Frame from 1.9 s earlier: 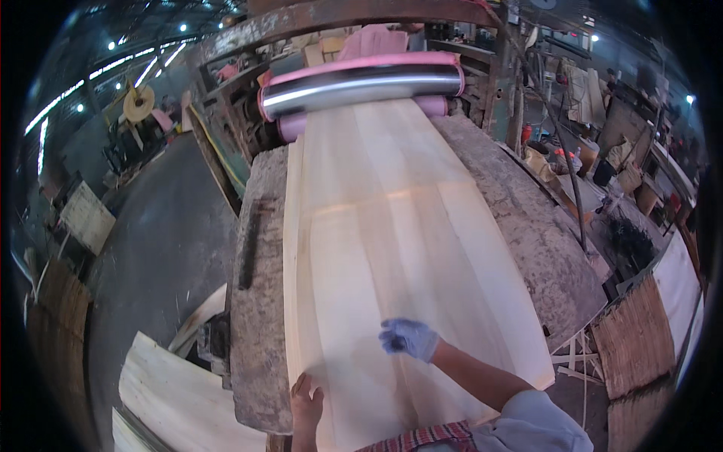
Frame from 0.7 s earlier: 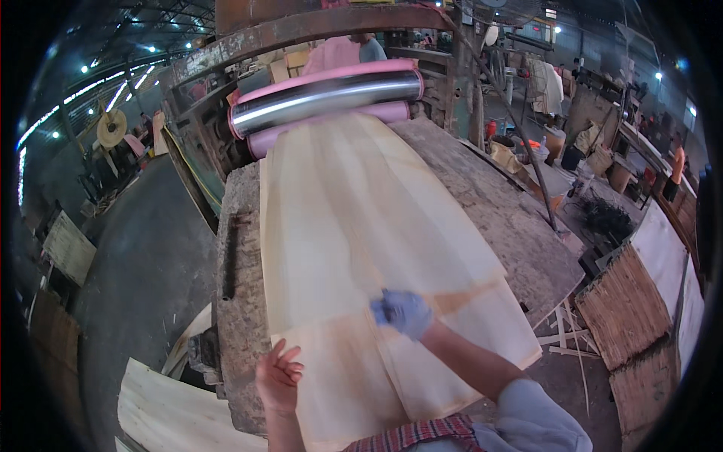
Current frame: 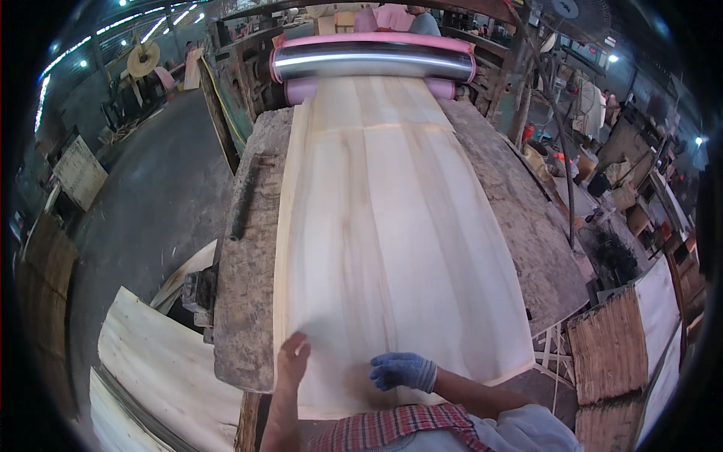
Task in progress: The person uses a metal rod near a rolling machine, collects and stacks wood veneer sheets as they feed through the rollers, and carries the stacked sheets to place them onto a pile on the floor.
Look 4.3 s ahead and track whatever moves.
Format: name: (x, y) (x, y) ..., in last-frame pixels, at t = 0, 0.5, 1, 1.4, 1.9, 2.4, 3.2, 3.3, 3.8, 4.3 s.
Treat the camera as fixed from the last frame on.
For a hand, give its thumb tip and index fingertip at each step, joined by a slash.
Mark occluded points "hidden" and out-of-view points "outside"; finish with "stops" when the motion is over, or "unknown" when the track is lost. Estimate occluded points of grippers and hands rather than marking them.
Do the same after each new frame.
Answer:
striped veneer sheet with a split: (390, 237) (405, 260) (406, 201) (383, 110) (383, 110) hidden hidden hidden hidden hidden
plain veneer sheet with a split: hidden hidden (393, 257) (393, 257) (393, 257) (390, 251) (388, 110) (388, 110) (388, 110) hidden
knotted veneer sheet with a central stripe: hidden hidden hidden hidden hidden hidden (388, 243) (388, 243) (389, 246) (391, 163)
left hand: (310, 349)/(307, 339) (306, 347)/(305, 322) (242, 313)/(275, 303) (307, 333)/(310, 325) (285, 339)/(283, 325) (236, 326)/(255, 303) (304, 350)/(295, 337) (298, 346)/(291, 334) (281, 332)/(286, 313) (264, 317)/(291, 312)
right hand: (387, 363)/(374, 362) (377, 431)/(359, 423) (416, 305)/(397, 306) (372, 260)/(364, 260) (383, 402)/(368, 397) (403, 406)/(381, 410) (389, 328)/(376, 324) (389, 347)/(375, 342) (391, 424)/(372, 416) (415, 234)/(412, 240)

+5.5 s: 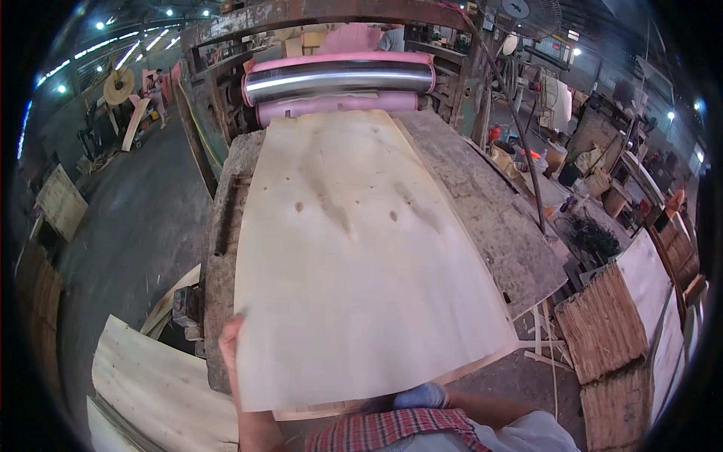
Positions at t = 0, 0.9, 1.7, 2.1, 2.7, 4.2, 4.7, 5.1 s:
veneer sheet with dark smudges: (356, 237) (346, 125) hidden hidden hidden hidden hidden hidden
veneer sheet with a brown band: hidden (364, 245) (355, 247) (357, 172) (345, 119) hidden hidden hidden
veneer sheet with small knots: hidden hidden hidden hidden hidden (363, 248) (361, 244) (352, 209)
left hand: (237, 324)/(255, 311) (298, 353)/(293, 340) (258, 326)/(272, 311) (234, 320)/(265, 310) (284, 351)/(279, 343) (283, 356)/(275, 346) (272, 339)/(271, 313) (222, 320)/(240, 308)
right hand: (398, 395)/(377, 400) (366, 325)/(355, 324) (389, 410)/(373, 410) (378, 246)/(372, 252) (369, 352)/(357, 352) (362, 333)/(350, 333) (371, 414)/(352, 413) (380, 334)/(362, 343)

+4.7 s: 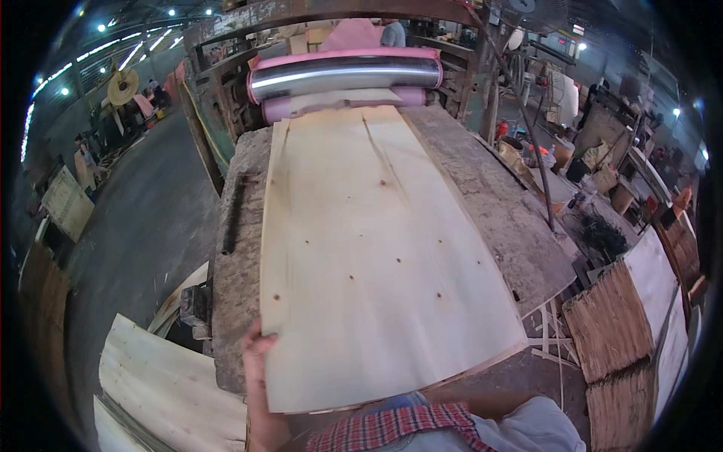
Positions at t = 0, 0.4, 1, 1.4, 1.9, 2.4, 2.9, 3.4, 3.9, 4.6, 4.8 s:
veneer sheet with small knots: (367, 243) (357, 208) (347, 128) (347, 128) hidden hidden hidden hidden hidden hidden hidden
veneer sheet with small knots: hidden (343, 379) (343, 379) (371, 234) (355, 212) (338, 169) (343, 130) (343, 130) hidden hidden hidden
tan veneer sheet with a knotty end: hidden hidden hidden hidden (339, 379) (339, 379) (339, 379) (372, 223) (369, 223) (349, 249) (349, 249)
left hand: (278, 340)/(276, 314) (227, 321)/(245, 309) (279, 351)/(270, 344) (282, 341)/(281, 322) (222, 327)/(237, 315) (251, 336)/(273, 329) (299, 355)/(290, 344) (306, 348)/(303, 335) (266, 344)/(277, 337) (307, 429)/(313, 421) outside/(310, 443)
right hand: (377, 415)/(358, 413) (387, 334)/(368, 343) (363, 330)/(353, 333) (374, 409)/(353, 404) (381, 334)/(365, 334) (357, 260)/(349, 266) (348, 321)/(339, 320) (357, 404)/(338, 400) (383, 367)/(362, 372) (342, 420)/(335, 425) (329, 441)/(324, 445)

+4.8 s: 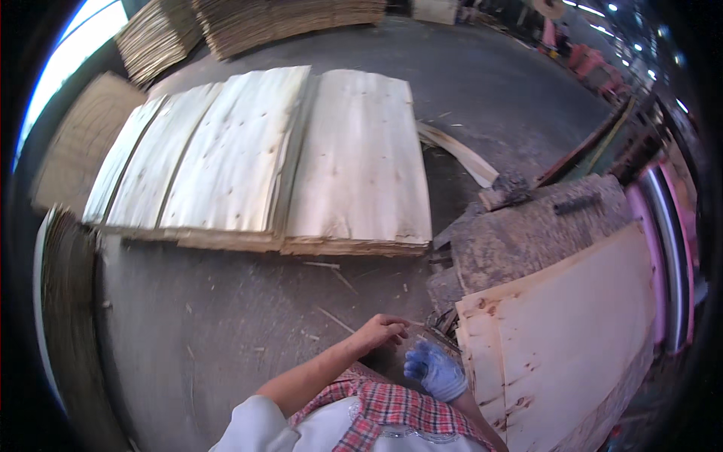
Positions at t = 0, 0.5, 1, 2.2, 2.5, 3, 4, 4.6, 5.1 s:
bundle of veneer sheets: (359, 156) (359, 156) (359, 156) (353, 166) (325, 178) (325, 189) (332, 169) (420, 144) (596, 280)
left hand: (404, 328)/(410, 328) (312, 296)/(322, 298) (276, 248)/(282, 253) (294, 171)/(298, 174) (231, 192)/(234, 196) (228, 191)/(230, 198) (210, 198)/(210, 199) (237, 153)/(245, 150) (387, 222)/(397, 214)
right hand: (429, 351)/(418, 345) (341, 300)/(329, 292) (347, 256)/(340, 269) (358, 217)/(354, 221) (283, 263)/(280, 264) (373, 272)/(375, 276) (359, 258)/(357, 259) (401, 290)/(405, 281) (493, 445)/(501, 433)

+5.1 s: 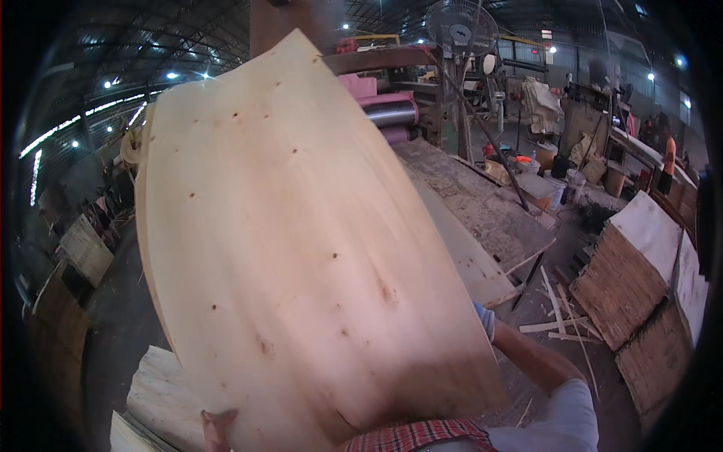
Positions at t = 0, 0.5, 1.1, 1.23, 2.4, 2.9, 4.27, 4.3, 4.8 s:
bundle of veneer sheets: (305, 243) (386, 211) (405, 281) stops
veneer sheet with a ragged edge: hidden (372, 167) (388, 146) (390, 137) (394, 151) (381, 155) (371, 156) stops
left hand: (230, 410)/(228, 401) (328, 301)/(319, 295) (328, 298)/(326, 299) (334, 292)/(334, 291) (373, 307)/(366, 296) stops
right hand: (443, 317)/(433, 312) (503, 200)/(498, 197) (417, 307)/(406, 314) (422, 311)/(409, 321) (402, 281)/(396, 289) (404, 281)/(400, 288) stops

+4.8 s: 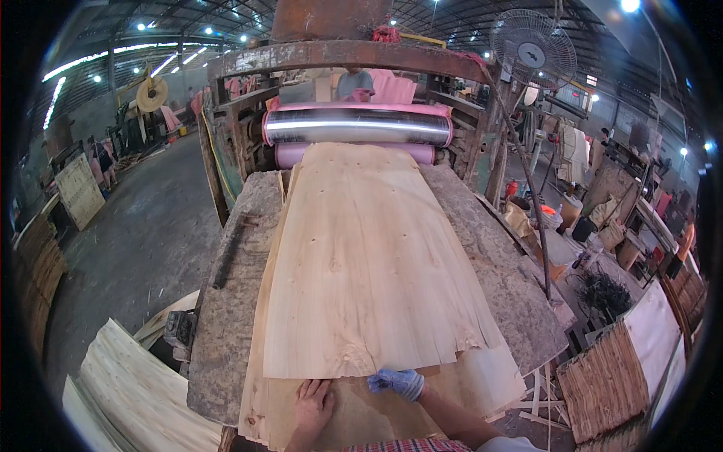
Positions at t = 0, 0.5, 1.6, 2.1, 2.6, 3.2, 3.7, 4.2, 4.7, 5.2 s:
veneer sheet with a ragged edge: (366, 251) (367, 251) (363, 229) (347, 178) (347, 178) hidden hidden hidden hidden hidden
brown veneer sheet with tape lines: (373, 412) (373, 412) (373, 412) (373, 412) (369, 300) (359, 240) (351, 187) (351, 187) hidden hidden
cream veneer sheet with one knot: hidden hidden hidden hidden hidden (365, 397) (365, 397) (376, 302) (369, 267) (359, 191)
left hand: (331, 395)/(327, 381) (332, 396)/(327, 382) (314, 391)/(310, 376) (280, 395)/(272, 384) (272, 387)/(272, 369) (228, 352)/(255, 344) (288, 387)/(279, 376) (282, 380)/(285, 367) (242, 342)/(266, 337) (295, 378)/(290, 369)
right hand: (383, 372)/(372, 376) (382, 371)/(372, 376) (381, 333)/(375, 341) (362, 331)/(352, 328) (389, 449)/(368, 449) (370, 335)/(359, 341) (347, 325)/(339, 336) (378, 448)/(361, 450) (388, 389)/(366, 396) (347, 313)/(338, 311)

